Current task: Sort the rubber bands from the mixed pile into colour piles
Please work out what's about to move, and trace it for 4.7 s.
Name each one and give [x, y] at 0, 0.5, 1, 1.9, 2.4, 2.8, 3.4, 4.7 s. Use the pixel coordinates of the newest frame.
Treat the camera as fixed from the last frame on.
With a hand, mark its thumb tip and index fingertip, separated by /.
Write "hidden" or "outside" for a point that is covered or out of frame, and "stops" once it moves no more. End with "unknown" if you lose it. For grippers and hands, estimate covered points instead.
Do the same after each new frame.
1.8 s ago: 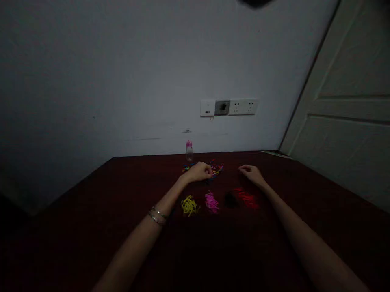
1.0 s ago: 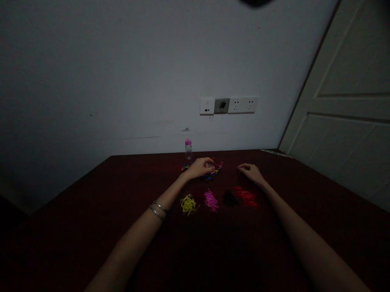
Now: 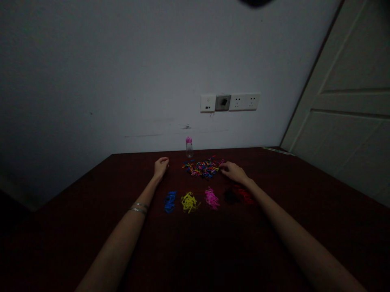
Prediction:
black rubber band: hidden [221, 169] [227, 172] [224, 186] hidden hidden hidden hidden
left hand: [169, 160]/[169, 159] [170, 159]/[169, 159] [169, 159]/[169, 159] [170, 161]/[171, 160] [181, 165]/[181, 165] [184, 168]/[183, 167] [182, 162]/[183, 162] [180, 160]/[179, 165]
right hand: [223, 171]/[220, 168] [222, 169]/[221, 170] [228, 172]/[228, 174] [227, 189]/[223, 186] [231, 169]/[232, 170] [235, 167]/[237, 169] stops

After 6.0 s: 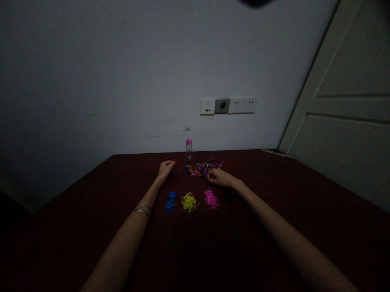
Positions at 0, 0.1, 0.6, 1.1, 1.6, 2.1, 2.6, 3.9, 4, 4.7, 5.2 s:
black rubber band: [208, 179] [208, 179] [226, 176] [229, 189] hidden hidden hidden hidden hidden hidden hidden
black rubber band: hidden hidden hidden hidden hidden hidden hidden [194, 170] [195, 170] [225, 189] [228, 195]
left hand: [175, 162]/[176, 165] [175, 162]/[176, 165] [176, 162]/[177, 165] [176, 163]/[177, 166] [182, 169]/[181, 170] [196, 175]/[195, 173] [194, 177]/[195, 177] [193, 171]/[194, 172] [194, 171]/[195, 171] [222, 189]/[225, 190] [226, 195]/[228, 195]
right hand: [210, 180]/[209, 181] [211, 180]/[209, 181] [228, 176]/[228, 178] [233, 189]/[230, 188] [240, 169]/[241, 170] [244, 171]/[245, 171] stops

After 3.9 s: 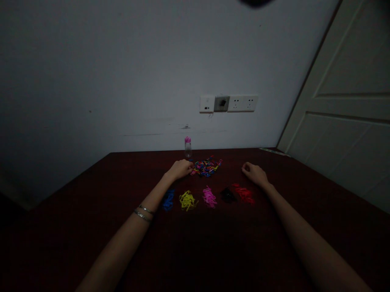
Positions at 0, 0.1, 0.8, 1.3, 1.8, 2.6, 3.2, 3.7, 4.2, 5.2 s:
black rubber band: [193, 169] [194, 168] [224, 187] [227, 194] hidden hidden hidden hidden hidden hidden
left hand: [191, 169]/[193, 170] [192, 169]/[194, 170] [221, 187]/[223, 188] [224, 194]/[227, 193] [203, 168]/[202, 171] [170, 160]/[171, 161] unknown
right hand: [243, 169]/[244, 170] [243, 169]/[244, 170] [243, 170]/[244, 170] [243, 169]/[244, 170] [242, 169]/[243, 170] [221, 173]/[217, 172] [222, 173]/[216, 172] [222, 171]/[218, 171] [222, 170]/[218, 170] [221, 166]/[217, 167]

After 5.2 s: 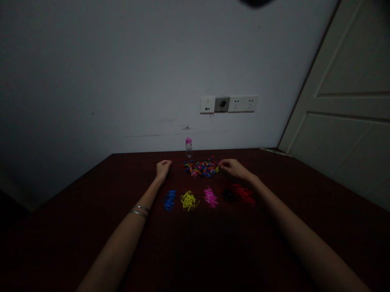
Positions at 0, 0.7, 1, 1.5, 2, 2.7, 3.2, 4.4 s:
black rubber band: [219, 167] [219, 163] [221, 165] [228, 189] hidden hidden hidden hidden
left hand: [171, 162]/[172, 162] [172, 162]/[173, 163] [173, 162]/[173, 163] [173, 162]/[173, 163] [186, 166]/[184, 167] [194, 177]/[192, 177] [192, 176]/[193, 178] [186, 170]/[186, 172]
right hand: [222, 166]/[218, 168] [222, 163]/[218, 162] [225, 166]/[221, 166] [233, 188]/[228, 189] [243, 175]/[241, 177] [250, 176]/[247, 177] stops

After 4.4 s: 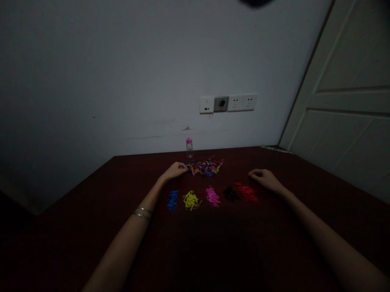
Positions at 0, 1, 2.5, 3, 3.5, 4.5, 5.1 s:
pink rubber band: hidden hidden [213, 170] [213, 188] hidden hidden hidden
left hand: [188, 171]/[188, 172] [176, 169]/[179, 171] [177, 171]/[179, 172] [177, 171]/[179, 172] [177, 171]/[179, 173] [194, 175]/[194, 171] [194, 175]/[194, 172]
right hand: [251, 175]/[248, 176] [225, 173]/[221, 172] [217, 171]/[213, 171] [219, 187]/[212, 191] [230, 171]/[225, 173] [251, 166]/[248, 166] [251, 167]/[247, 166]

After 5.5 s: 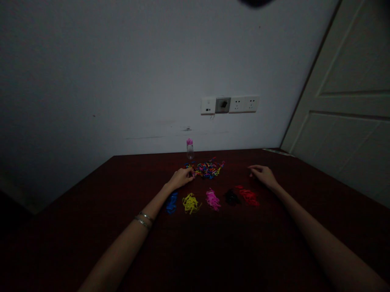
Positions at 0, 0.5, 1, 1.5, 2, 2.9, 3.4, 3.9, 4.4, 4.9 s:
pink rubber band: [194, 176] [200, 175] [213, 192] [211, 194] hidden hidden hidden hidden hidden hidden
yellow rubber band: hidden hidden hidden hidden hidden hidden [219, 171] [219, 171] [222, 166] [218, 163]
left hand: [195, 178]/[194, 175] [200, 175]/[199, 173] [213, 192]/[213, 191] [210, 194]/[211, 192] [176, 167]/[175, 169] [171, 168]/[172, 170] stops
right hand: [252, 169]/[248, 169] [251, 170]/[248, 169] [251, 170]/[248, 169] [251, 170]/[247, 169] [252, 170]/[248, 170] [237, 172]/[233, 170] [221, 178]/[217, 172] [221, 179]/[217, 174] [226, 172]/[221, 166] [222, 171]/[217, 163]

